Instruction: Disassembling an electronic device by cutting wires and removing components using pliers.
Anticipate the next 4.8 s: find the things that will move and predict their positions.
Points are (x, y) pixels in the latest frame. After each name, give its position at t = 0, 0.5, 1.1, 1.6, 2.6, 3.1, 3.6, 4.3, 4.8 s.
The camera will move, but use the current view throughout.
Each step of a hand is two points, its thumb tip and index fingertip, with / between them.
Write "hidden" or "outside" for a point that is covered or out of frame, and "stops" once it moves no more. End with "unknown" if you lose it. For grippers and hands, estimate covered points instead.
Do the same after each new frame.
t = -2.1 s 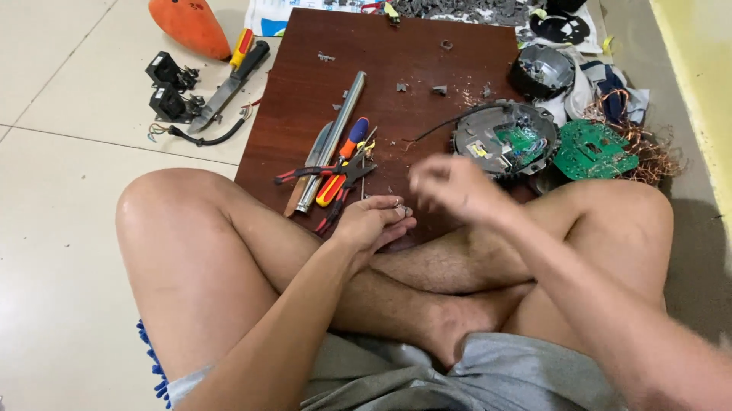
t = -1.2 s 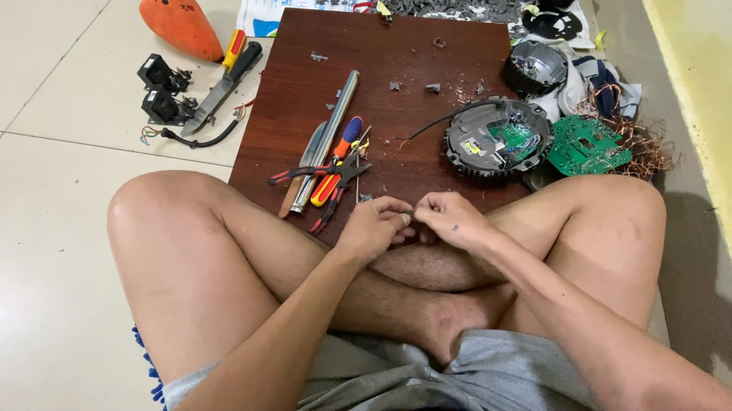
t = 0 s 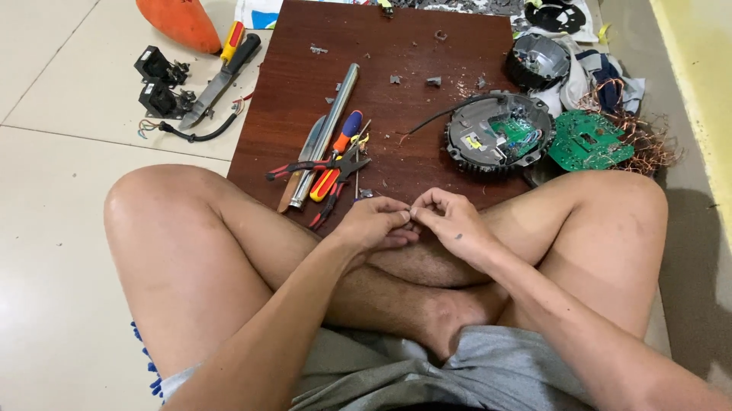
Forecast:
left hand: (407, 217)/(407, 209) (405, 209)/(401, 202) (408, 213)/(398, 204) (411, 229)/(411, 218) (396, 203)/(398, 202) (398, 202)/(397, 200) (401, 205)/(401, 201) (406, 211)/(403, 207) (400, 208)/(404, 200)
right hand: (412, 214)/(409, 213) (414, 207)/(410, 208) (414, 203)/(412, 205) (419, 204)/(415, 210) (413, 202)/(407, 208) (411, 210)/(413, 206) (411, 211)/(405, 223) (418, 202)/(416, 214) (420, 198)/(418, 207)

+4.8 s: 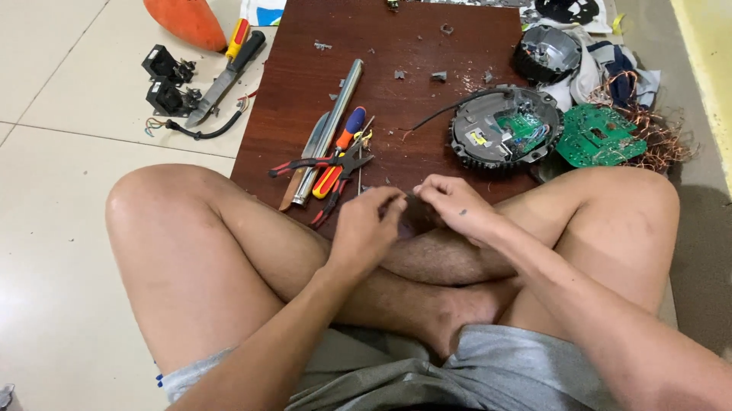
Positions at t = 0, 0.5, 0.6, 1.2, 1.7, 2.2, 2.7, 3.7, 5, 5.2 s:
small ring coil wound with copper wire: (409, 198) (402, 206) (410, 209) (409, 206) (397, 198) (395, 189) (411, 204) (408, 192) (402, 222) (404, 223)
left hand: (399, 204)/(403, 197) (395, 210)/(397, 208) (402, 218)/(403, 214) (403, 213)/(407, 214) (396, 194)/(403, 199) (392, 190)/(394, 192) (403, 218)/(402, 217) (396, 199)/(407, 191) (405, 229)/(406, 223) (396, 224)/(399, 225)
right hand: (420, 194)/(418, 203) (417, 203)/(414, 223) (422, 194)/(429, 206) (427, 197)/(399, 181) (403, 194)/(401, 186) (397, 188)/(406, 199) (404, 196)/(421, 203) (419, 161)/(431, 184) (433, 196)/(432, 211) (418, 212)/(414, 203)

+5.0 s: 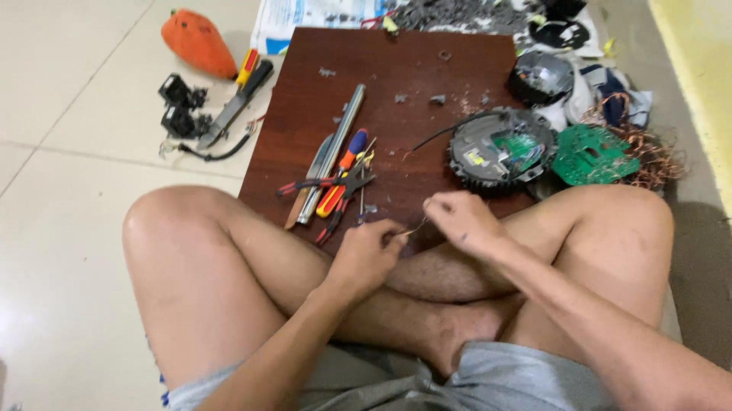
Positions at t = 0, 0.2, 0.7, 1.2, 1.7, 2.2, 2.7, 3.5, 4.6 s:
small ring coil wound with copper wire: (401, 235) (404, 236) (411, 221) (407, 230) (404, 231) (400, 230) (406, 228) (406, 232) (403, 226)
left hand: (404, 242)/(405, 236) (397, 237)/(399, 238) (404, 221)/(404, 229) (401, 231)/(400, 229) (397, 233)/(398, 238) (392, 224)/(392, 234) (400, 222)/(399, 222) (401, 236)/(399, 235) (397, 230)/(399, 224)
right hand: (432, 210)/(430, 224) (417, 225)/(413, 217) (416, 227)/(424, 238) (414, 223)/(415, 238) (410, 224)/(411, 234) (408, 226)/(417, 235) (410, 231)/(408, 233) (418, 233)/(416, 234) (417, 235)/(422, 253)

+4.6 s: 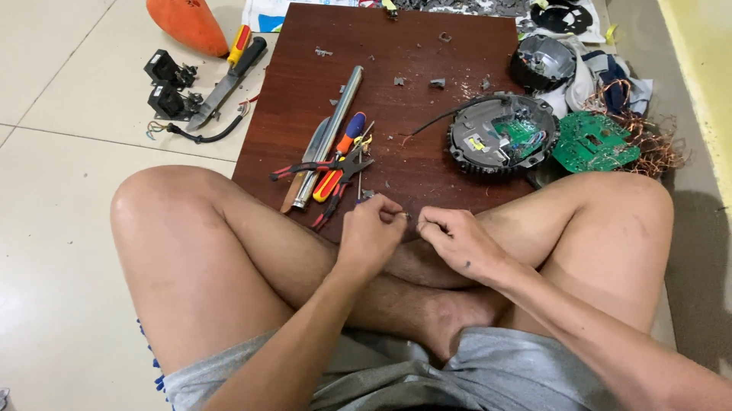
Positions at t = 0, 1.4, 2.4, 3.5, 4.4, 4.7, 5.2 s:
small ring coil wound with copper wire: (407, 217) (401, 202) (409, 208) (417, 227) (400, 207) (408, 209) (409, 206)
left hand: (401, 221)/(402, 215) (396, 206)/(396, 205) (403, 215)/(398, 206) (414, 237)/(414, 226) (398, 200)/(396, 206) (408, 218)/(410, 204) (407, 219)/(398, 198)
right hand: (422, 227)/(426, 245) (406, 211)/(415, 224) (422, 203)/(421, 216) (429, 190)/(431, 208) (412, 210)/(412, 216) (412, 210)/(418, 225) (415, 205)/(423, 220)

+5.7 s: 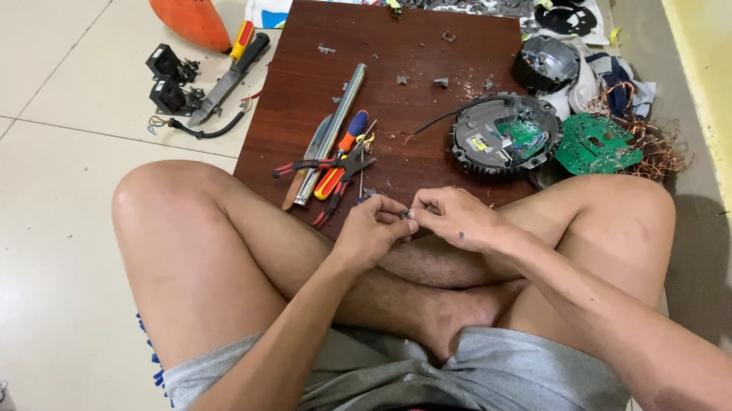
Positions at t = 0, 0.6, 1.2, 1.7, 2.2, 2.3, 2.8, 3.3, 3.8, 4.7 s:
small ring coil wound with copper wire: (406, 215) (402, 211) (407, 207) (406, 208) (408, 214) (410, 216) (407, 229) (398, 192) (397, 212) (409, 203)
left hand: (415, 228)/(405, 213) (407, 222)/(405, 210) (408, 220)/(406, 210) (403, 214)/(402, 210) (406, 219)/(403, 216) (405, 218)/(405, 216) (398, 233)/(405, 232) (384, 182)/(389, 199) (395, 199)/(386, 197) (399, 206)/(400, 197)
right hand: (415, 214)/(420, 228) (415, 211)/(421, 224) (416, 210)/(417, 212) (427, 199)/(422, 206) (414, 217)/(422, 230) (416, 216)/(422, 230) (433, 198)/(421, 208) (417, 188)/(413, 201) (405, 216)/(406, 226) (422, 200)/(419, 220)

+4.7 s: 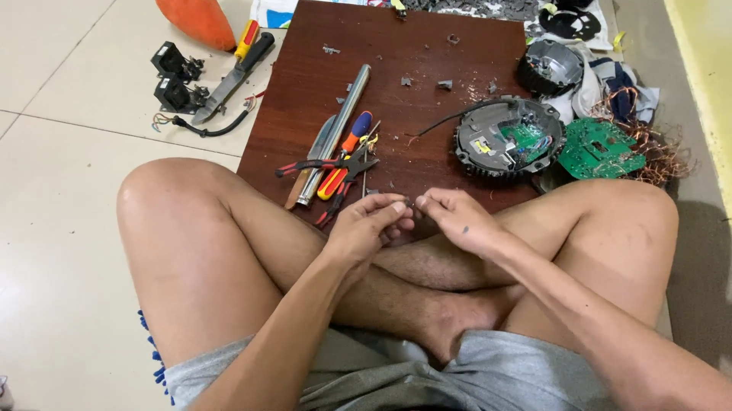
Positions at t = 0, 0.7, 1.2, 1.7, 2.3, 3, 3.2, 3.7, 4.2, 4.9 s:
small ring coil wound with copper wire: (411, 204) (413, 214) (406, 169) (383, 204) (388, 216) (406, 224) (404, 228) (408, 235) (385, 199) (401, 211)
left hand: (401, 207)/(402, 198) (405, 220)/(406, 218) (399, 168)/(400, 167) (372, 206)/(373, 204) (381, 216)/(386, 220) (398, 221)/(397, 222) (402, 234)/(399, 226) (402, 242)/(404, 234) (380, 199)/(377, 193) (395, 213)/(394, 205)
right hand: (424, 201)/(421, 221) (431, 198)/(432, 218) (417, 185)/(417, 208) (423, 196)/(422, 221) (405, 218)/(394, 210) (406, 221)/(413, 229) (404, 230)/(411, 231) (417, 224)/(419, 235) (400, 215)/(394, 216) (411, 199)/(405, 216)

